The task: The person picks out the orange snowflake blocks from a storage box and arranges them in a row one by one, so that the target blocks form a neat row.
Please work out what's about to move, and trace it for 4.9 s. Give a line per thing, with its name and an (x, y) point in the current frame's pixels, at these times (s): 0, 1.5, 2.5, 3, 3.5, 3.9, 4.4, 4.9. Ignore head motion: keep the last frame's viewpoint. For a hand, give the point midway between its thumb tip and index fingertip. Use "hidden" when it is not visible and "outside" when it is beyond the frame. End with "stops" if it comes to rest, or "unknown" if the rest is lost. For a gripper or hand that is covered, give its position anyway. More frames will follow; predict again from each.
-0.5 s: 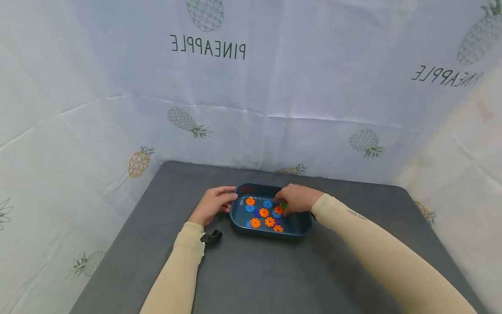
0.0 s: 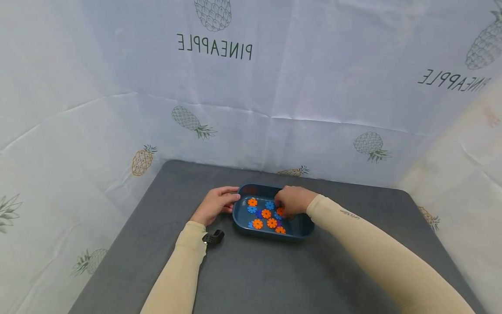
orange snowflake block: (280, 211) (287, 205) (317, 205) (318, 212) stops
right hand: (279, 217) (286, 208) (320, 207) (319, 213) (318, 215) (319, 215) (318, 210) (285, 218)

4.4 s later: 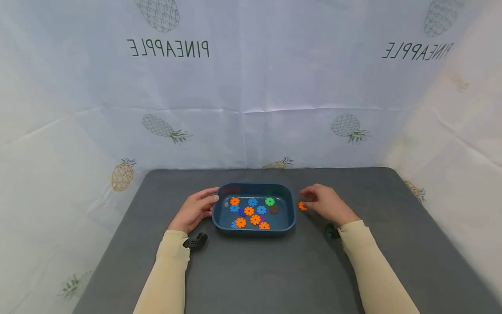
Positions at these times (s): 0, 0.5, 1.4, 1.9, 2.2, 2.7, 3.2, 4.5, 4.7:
orange snowflake block: (264, 226) (264, 226) (261, 218) (260, 213) (261, 204) (273, 195) (306, 196) (311, 204) (311, 203)
right hand: (303, 201) (267, 214) (260, 226) (261, 220) (261, 210) (273, 198) (307, 197) (312, 205) (312, 204)

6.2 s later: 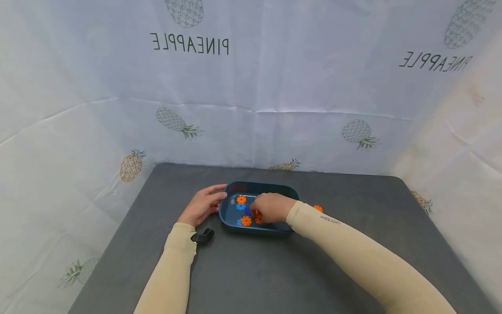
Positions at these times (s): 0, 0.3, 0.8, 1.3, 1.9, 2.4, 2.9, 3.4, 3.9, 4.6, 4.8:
orange snowflake block: (259, 219) (259, 219) (259, 219) (258, 209) (263, 200) (287, 194) (325, 201) (331, 206) stops
right hand: (256, 224) (256, 224) (257, 222) (257, 213) (262, 204) (287, 196) (325, 203) (330, 207) stops

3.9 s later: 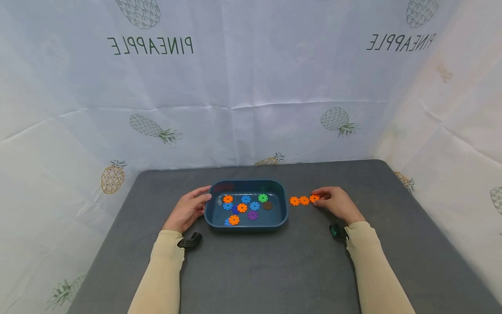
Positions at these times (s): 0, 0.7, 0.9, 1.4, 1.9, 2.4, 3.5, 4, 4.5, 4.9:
orange snowflake block: (242, 208) (242, 208) (242, 208) (242, 208) (242, 208) (242, 208) (240, 202) (242, 190) (266, 186) (301, 189)
right hand: (314, 199) (314, 200) (314, 200) (283, 187) (241, 203) (235, 212) (236, 207) (238, 195) (265, 188) (300, 191)

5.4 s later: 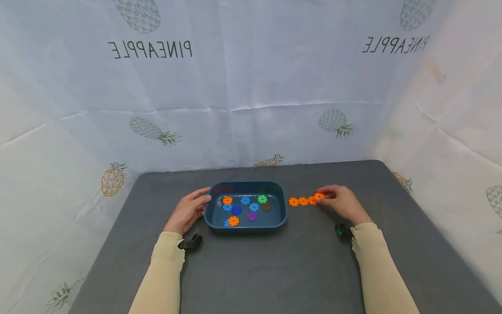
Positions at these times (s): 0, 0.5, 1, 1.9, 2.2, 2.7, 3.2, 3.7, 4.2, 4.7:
orange snowflake block: (233, 222) (233, 222) (233, 222) (233, 222) (233, 222) (233, 222) (231, 221) (232, 213) (231, 199) (246, 188)
right hand: (320, 198) (322, 199) (322, 199) (267, 188) (236, 203) (224, 224) (224, 224) (225, 219) (225, 203) (243, 191)

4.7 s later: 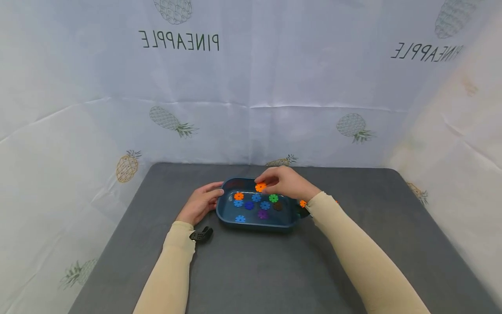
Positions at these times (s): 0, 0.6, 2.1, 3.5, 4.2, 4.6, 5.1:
orange snowflake block: (261, 187) (321, 191) (344, 201) stops
right hand: (259, 189) (322, 191) (345, 202) (237, 195) stops

